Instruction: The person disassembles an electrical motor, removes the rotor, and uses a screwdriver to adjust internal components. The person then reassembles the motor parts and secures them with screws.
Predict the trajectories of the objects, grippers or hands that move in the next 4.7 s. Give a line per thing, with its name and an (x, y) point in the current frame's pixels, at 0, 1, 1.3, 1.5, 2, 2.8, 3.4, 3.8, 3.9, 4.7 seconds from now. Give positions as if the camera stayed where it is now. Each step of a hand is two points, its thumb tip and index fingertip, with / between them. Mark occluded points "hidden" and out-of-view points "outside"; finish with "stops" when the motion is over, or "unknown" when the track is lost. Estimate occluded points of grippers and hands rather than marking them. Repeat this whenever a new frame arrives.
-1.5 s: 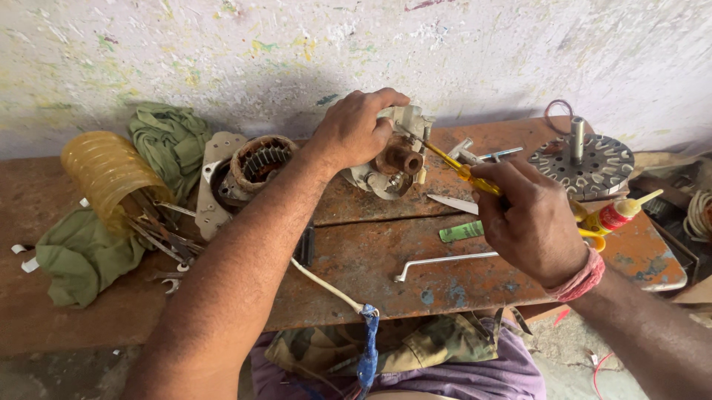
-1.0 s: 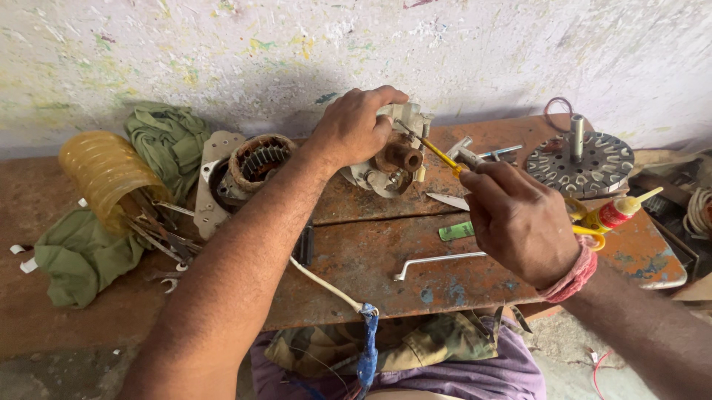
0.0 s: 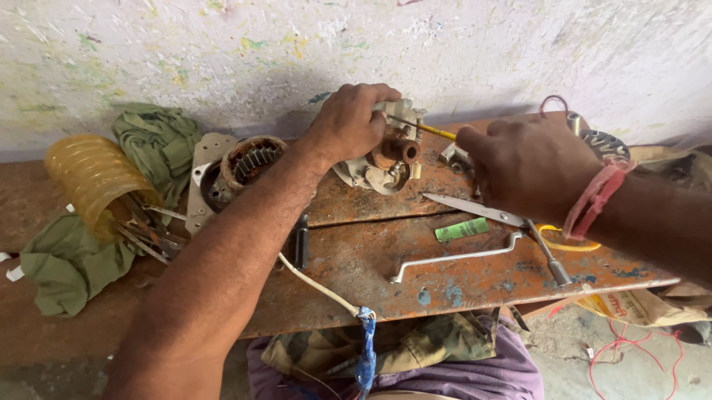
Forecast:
yellow screwdriver: (454, 137) (463, 137) (459, 138) (460, 130) (458, 133) (487, 148) (495, 153) (500, 153) stops
grey motor housing with rusty shaft: (384, 150) (383, 150) (383, 152) (382, 144) (377, 144) (401, 173) stops
left hand: (381, 117)/(398, 95) (379, 122)/(396, 101) (381, 122)/(399, 101) (379, 123)/(394, 100) (378, 109)/(391, 81) (398, 147)/(406, 121) (406, 147)/(412, 142) (405, 141)/(411, 140) stops
right hand: (478, 150)/(481, 147) (484, 146)/(477, 142) (475, 170)/(456, 138) (470, 139)/(470, 121) (464, 145)/(482, 139) (502, 144)/(531, 154) (524, 155)/(527, 155) (547, 138)/(538, 129) (540, 146)/(537, 132) (559, 135)/(550, 132)

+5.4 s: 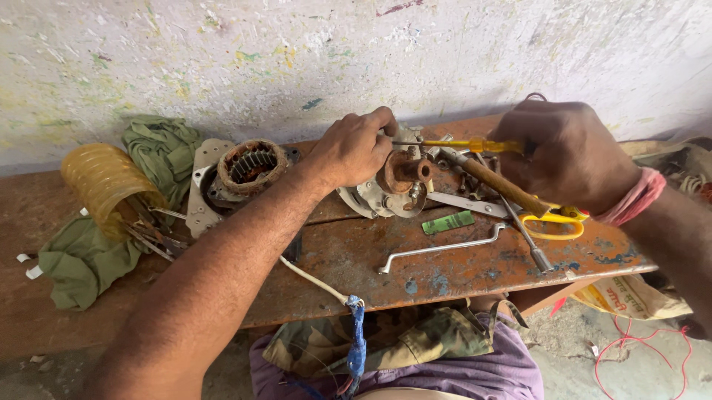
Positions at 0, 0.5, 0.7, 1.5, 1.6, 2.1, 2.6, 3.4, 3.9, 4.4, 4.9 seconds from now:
yellow screwdriver: (474, 144) (474, 140) (474, 146) (476, 139) (476, 138) (476, 140) (475, 139) (480, 149) (470, 205) (462, 212) (463, 212)
right hand: (500, 150)/(497, 140) (496, 148)/(495, 136) (489, 150)/(500, 145) (494, 142)/(495, 131) (490, 144)/(494, 134) (483, 144)/(492, 131) (490, 141)/(500, 135) (498, 142)/(498, 141) (471, 222)/(482, 205) (462, 227)/(474, 210) (462, 228)/(475, 211)

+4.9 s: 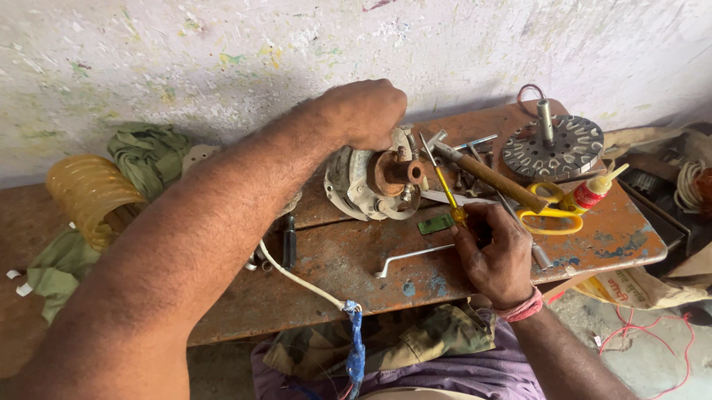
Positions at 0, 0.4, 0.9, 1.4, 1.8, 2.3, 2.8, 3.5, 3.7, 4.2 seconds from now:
yellow screwdriver: (457, 212) (457, 211) (458, 210) (457, 210) (465, 208) (507, 197) (498, 198) (496, 200) (484, 201) (468, 203)
grey motor housing with rusty shaft: (376, 174) (377, 176) (377, 175) (375, 176) (379, 176) (371, 170) (371, 170) (371, 170) (372, 171) (364, 148)
left hand: (379, 138)/(374, 136) (381, 141)/(379, 136) (382, 143)/(379, 140) (381, 148)/(388, 146) (382, 137)/(385, 139) (477, 206)/(471, 204) (451, 173)/(456, 173) (385, 190)/(312, 135) (391, 213)/(318, 137) (376, 183)/(314, 109)
right hand: (457, 228)/(469, 210) (458, 228)/(468, 209) (458, 228)/(469, 208) (458, 228)/(468, 209) (465, 223)/(475, 207) (506, 214)/(513, 204) (500, 213)/(506, 201) (498, 215)/(501, 202) (475, 222)/(490, 201) (464, 231)/(477, 200)

